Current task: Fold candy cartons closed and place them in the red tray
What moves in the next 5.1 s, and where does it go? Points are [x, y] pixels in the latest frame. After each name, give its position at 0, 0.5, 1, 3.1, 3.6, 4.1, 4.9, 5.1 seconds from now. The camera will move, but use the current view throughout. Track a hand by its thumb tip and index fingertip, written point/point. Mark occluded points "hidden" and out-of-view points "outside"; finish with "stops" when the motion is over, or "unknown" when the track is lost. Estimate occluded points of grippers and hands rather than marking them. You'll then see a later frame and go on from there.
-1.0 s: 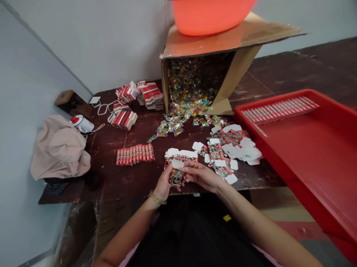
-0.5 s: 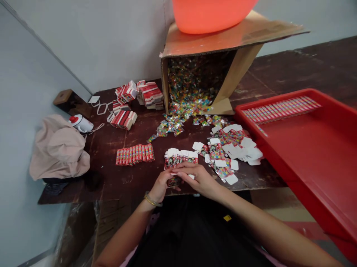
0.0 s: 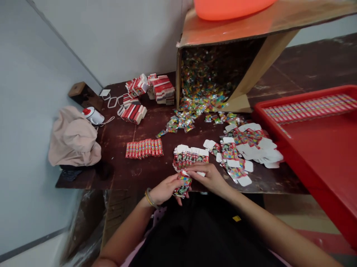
row of closed red candy cartons: [144, 148] [144, 148] [144, 148] outside [309, 129] [318, 125] stops
colorful candy carton: [182, 185] [165, 162] [161, 147] hidden hidden hidden hidden hidden
left hand: [185, 180]/[189, 179] [170, 168]/[166, 154] [129, 145]/[131, 151] unknown
right hand: [188, 171]/[182, 171] [167, 164]/[164, 154] [159, 143]/[160, 146] outside [346, 128]/[335, 128] [340, 121]/[335, 123] outside [317, 131]/[311, 125]

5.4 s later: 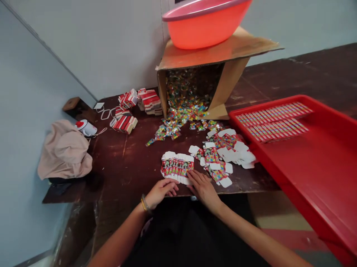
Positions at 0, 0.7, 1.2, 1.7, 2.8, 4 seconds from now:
colorful candy carton: [189, 169] [179, 193] [184, 188] [192, 208] [189, 214] [165, 166]
left hand: [176, 183]/[178, 184] [192, 198]/[190, 189] [192, 187]/[189, 183] [192, 202]/[191, 193] [191, 210]/[197, 203] [172, 173]/[171, 165]
right hand: [187, 185]/[183, 175] [182, 189]/[179, 183] [187, 181]/[186, 176] unknown

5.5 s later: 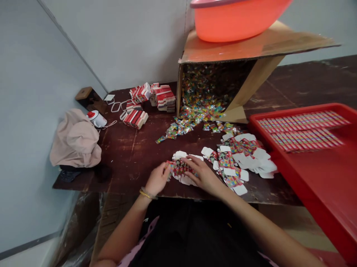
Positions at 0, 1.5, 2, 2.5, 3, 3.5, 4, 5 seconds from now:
colorful candy carton: [170, 168] [145, 156] stops
colorful candy carton: hidden [195, 174] [203, 193] [199, 189] [199, 212] [197, 213] [197, 214] [156, 172]
left hand: [170, 166]/[171, 167] [201, 184]/[194, 165] [214, 207]/[211, 201] [200, 182]/[195, 171] [200, 200]/[198, 199] [195, 202]/[202, 198] [198, 213]/[204, 202] [160, 174]/[161, 169]
right hand: [188, 173]/[183, 161] [206, 170]/[207, 170] [206, 189]/[208, 192] [204, 182]/[206, 175] [205, 202]/[200, 196] [194, 200]/[192, 204] [196, 203]/[191, 203] [162, 146]/[158, 144]

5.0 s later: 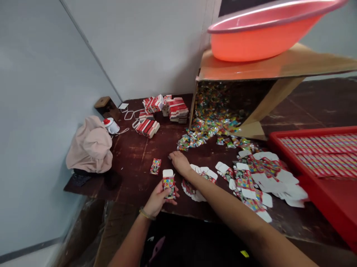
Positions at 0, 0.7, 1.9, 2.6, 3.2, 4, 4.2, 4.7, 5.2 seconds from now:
colorful candy carton: [168, 185] [192, 188] [190, 192] [169, 173] [164, 167] [166, 169] stops
colorful candy carton: hidden hidden hidden hidden hidden hidden [205, 191] [206, 204] [198, 180]
small clear candy packet: [171, 156] [196, 181] hidden hidden hidden hidden hidden hidden hidden
left hand: [173, 188]/[173, 182] [203, 192]/[198, 184] [191, 186]/[198, 186] [158, 166]/[155, 162] [162, 171]/[161, 164] [200, 192]/[204, 187] [199, 188]/[205, 184] [213, 201]/[212, 197] [195, 177]/[198, 178]
right hand: [173, 158]/[170, 156] [196, 180]/[193, 180] [195, 184]/[188, 182] [168, 168]/[168, 163] [162, 165]/[163, 162] [208, 202]/[211, 187] [211, 195]/[209, 186] [213, 201]/[207, 190] [209, 188]/[208, 177]

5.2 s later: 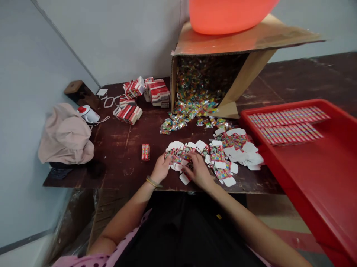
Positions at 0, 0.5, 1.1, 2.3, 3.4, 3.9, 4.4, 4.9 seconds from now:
colorful candy carton: [176, 158] [178, 173] [181, 183] [191, 207] [179, 174] [172, 163] [180, 169] [180, 175]
small clear candy packet: hidden hidden hidden hidden hidden [180, 147] [181, 164] hidden
left hand: [174, 155]/[177, 156] [184, 176]/[185, 171] [189, 184]/[188, 185] [194, 194]/[197, 190] [182, 184]/[183, 177] [176, 167]/[175, 160] [185, 174]/[185, 171] [181, 174]/[185, 174]
right hand: [187, 164]/[186, 155] [182, 172]/[181, 169] [188, 177]/[190, 183] [194, 188]/[196, 202] [179, 139]/[177, 138] [180, 143]/[179, 142] [184, 165]/[179, 166] [180, 174]/[176, 172]

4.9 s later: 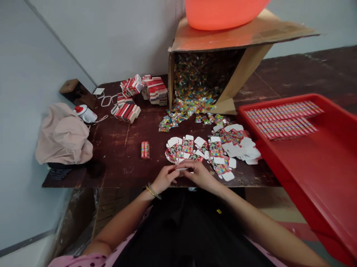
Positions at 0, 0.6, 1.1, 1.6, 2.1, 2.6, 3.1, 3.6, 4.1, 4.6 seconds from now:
colorful candy carton: [180, 171] [167, 173] [157, 150] [151, 149] stops
colorful candy carton: [194, 163] [194, 163] [194, 163] [189, 162] [187, 179] [187, 183] [194, 185] [195, 202] [189, 201] [188, 194]
left hand: [181, 171]/[185, 171] [169, 172]/[173, 170] [151, 158]/[148, 149] [145, 154]/[142, 147] [193, 172]/[198, 174] [203, 191]/[195, 186] [196, 183]/[190, 169] [194, 192]/[191, 186] [186, 187]/[197, 192] [186, 182]/[189, 177]
right hand: [180, 171]/[176, 169] [171, 163]/[166, 163] [154, 146]/[154, 142] [179, 166]/[179, 156] [199, 190]/[193, 183] [191, 183]/[191, 184] [202, 177]/[204, 169] [198, 197]/[193, 191] [190, 186]/[186, 188] [191, 194]/[187, 179]

